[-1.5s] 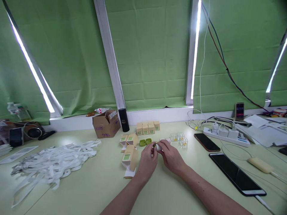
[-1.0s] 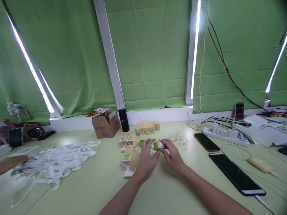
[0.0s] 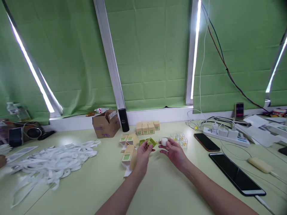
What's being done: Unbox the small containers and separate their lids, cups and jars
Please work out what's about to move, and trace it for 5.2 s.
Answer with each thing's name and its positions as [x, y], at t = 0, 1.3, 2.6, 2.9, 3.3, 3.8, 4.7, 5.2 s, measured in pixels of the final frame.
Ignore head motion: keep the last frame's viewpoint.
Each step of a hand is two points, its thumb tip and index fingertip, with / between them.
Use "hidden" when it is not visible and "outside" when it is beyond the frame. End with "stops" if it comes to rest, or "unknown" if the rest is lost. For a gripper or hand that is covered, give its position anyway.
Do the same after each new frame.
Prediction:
green square lid: [152, 143] [152, 143] [158, 147] [160, 148] [161, 147] [160, 147] [160, 149] [161, 150]
small white jar: [164, 142] [169, 144] hidden hidden hidden hidden hidden hidden
right hand: [167, 142]/[164, 140] [174, 147]/[167, 141] [161, 154]/[158, 143] [162, 153]/[159, 144] [161, 151]/[159, 142] [161, 152]/[159, 143] [161, 154]/[158, 145] [162, 155]/[158, 145]

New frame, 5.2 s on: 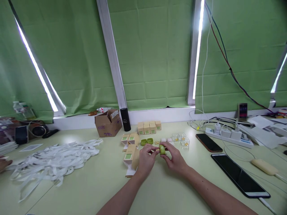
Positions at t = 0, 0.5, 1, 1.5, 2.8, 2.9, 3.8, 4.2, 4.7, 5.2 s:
green square lid: [162, 149] [162, 150] [162, 149] [160, 147] [161, 150] [161, 150] [161, 149] [160, 148] [158, 147] [149, 141]
small gold ring handle: [158, 150] [159, 150] [160, 149] [161, 147] hidden hidden hidden [161, 148] [160, 147] [161, 144]
left hand: [159, 150]/[159, 150] [159, 151]/[160, 151] [160, 151]/[157, 140] [160, 151]/[158, 142] [161, 155]/[162, 146] [161, 154]/[162, 146] [160, 152]/[160, 145] [159, 152]/[159, 144] [155, 150]/[156, 142] [150, 146]/[147, 138]
right hand: [163, 154]/[160, 145] [163, 155]/[160, 145] [164, 153]/[158, 144] [167, 150]/[162, 141] [166, 149]/[162, 151] [166, 148]/[162, 151] [165, 147]/[162, 152] [164, 148]/[162, 152] [164, 148]/[162, 152] [165, 145]/[163, 148]

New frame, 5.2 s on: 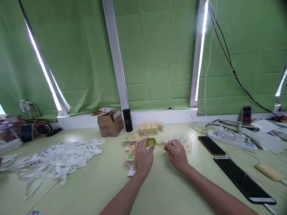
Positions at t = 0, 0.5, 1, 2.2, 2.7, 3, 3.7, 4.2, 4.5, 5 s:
left hand: [152, 146]/[150, 139] [151, 145]/[148, 139] [151, 140]/[152, 145] [150, 150]/[153, 154] [150, 155]/[155, 157] [149, 155]/[153, 156] [159, 160]/[162, 158] [162, 164]/[165, 161] stops
right hand: [167, 147]/[165, 150] [163, 146]/[161, 149] [164, 160]/[163, 163] [162, 159]/[160, 157] [162, 159]/[160, 157] [162, 159]/[160, 157] [169, 146]/[167, 146] [169, 129]/[166, 126] [165, 129]/[162, 121] [160, 129]/[161, 125]

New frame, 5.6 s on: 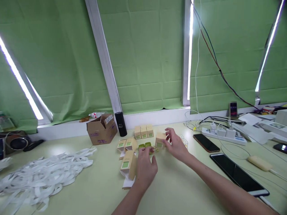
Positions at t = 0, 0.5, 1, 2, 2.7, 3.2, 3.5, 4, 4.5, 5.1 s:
small tan carton with green label: [161, 141] [159, 157] [160, 158] [161, 157] [162, 156] [162, 153] [162, 153] [164, 155] stops
left hand: [153, 158]/[154, 150] [158, 165]/[156, 147] [155, 163]/[155, 148] [162, 165]/[156, 150] [164, 163]/[157, 153] [158, 158]/[162, 155] [158, 158]/[162, 155] [160, 161]/[163, 154] [162, 161]/[163, 152] [161, 161]/[160, 149]
right hand: [163, 139]/[164, 131] [165, 166]/[162, 150] [167, 159]/[165, 151] [168, 154]/[167, 148] [170, 152]/[168, 148] [168, 162]/[167, 148] [168, 160]/[167, 148] [168, 159]/[167, 146] [169, 157]/[167, 146] [176, 148]/[173, 141]

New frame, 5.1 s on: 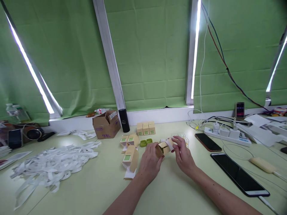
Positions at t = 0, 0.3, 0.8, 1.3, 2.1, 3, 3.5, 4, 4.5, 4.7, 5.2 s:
small tan carton with green label: [163, 149] [165, 149] [164, 149] [159, 150] [162, 149] [159, 147] [153, 141] [152, 142] [160, 147] [162, 148] [166, 142]
clear container with green lid: hidden hidden [162, 150] [161, 149] hidden [169, 146] [172, 149] [168, 156] stops
left hand: [160, 156]/[160, 145] [160, 157]/[163, 149] [160, 157]/[163, 143] [158, 155]/[160, 141] [162, 157]/[167, 145] [159, 153]/[161, 141] [152, 144]/[145, 136] [149, 143]/[151, 140] [154, 145]/[156, 141] [156, 146]/[158, 141] [162, 152]/[160, 142]
right hand: [175, 145]/[173, 138] [177, 143]/[175, 137] [176, 148]/[168, 144] [170, 152]/[166, 148] [168, 150]/[167, 152] [175, 141]/[175, 144] [175, 141]/[174, 144] [169, 148]/[168, 151] [167, 148]/[165, 146] [167, 149]/[164, 148] [171, 143]/[167, 145]

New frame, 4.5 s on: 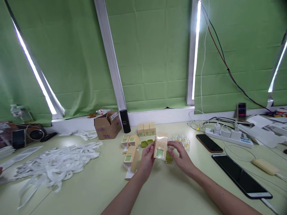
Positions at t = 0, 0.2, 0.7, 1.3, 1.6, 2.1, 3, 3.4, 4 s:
small tan carton with green label: [161, 148] [163, 149] [167, 143] [165, 144] [164, 145] [164, 145] [166, 143] stops
left hand: [155, 146]/[157, 141] [157, 146]/[158, 142] [162, 152]/[161, 142] [163, 151]/[160, 143] [163, 152]/[159, 144] [164, 154]/[160, 145] [163, 154]/[161, 146] [160, 151]/[161, 144] [166, 156]/[161, 144]
right hand: [168, 149]/[166, 147] [168, 150]/[165, 149] [172, 144]/[168, 146] [169, 147]/[166, 144] [167, 149]/[165, 146] [168, 149]/[165, 146] [171, 146]/[168, 145] stops

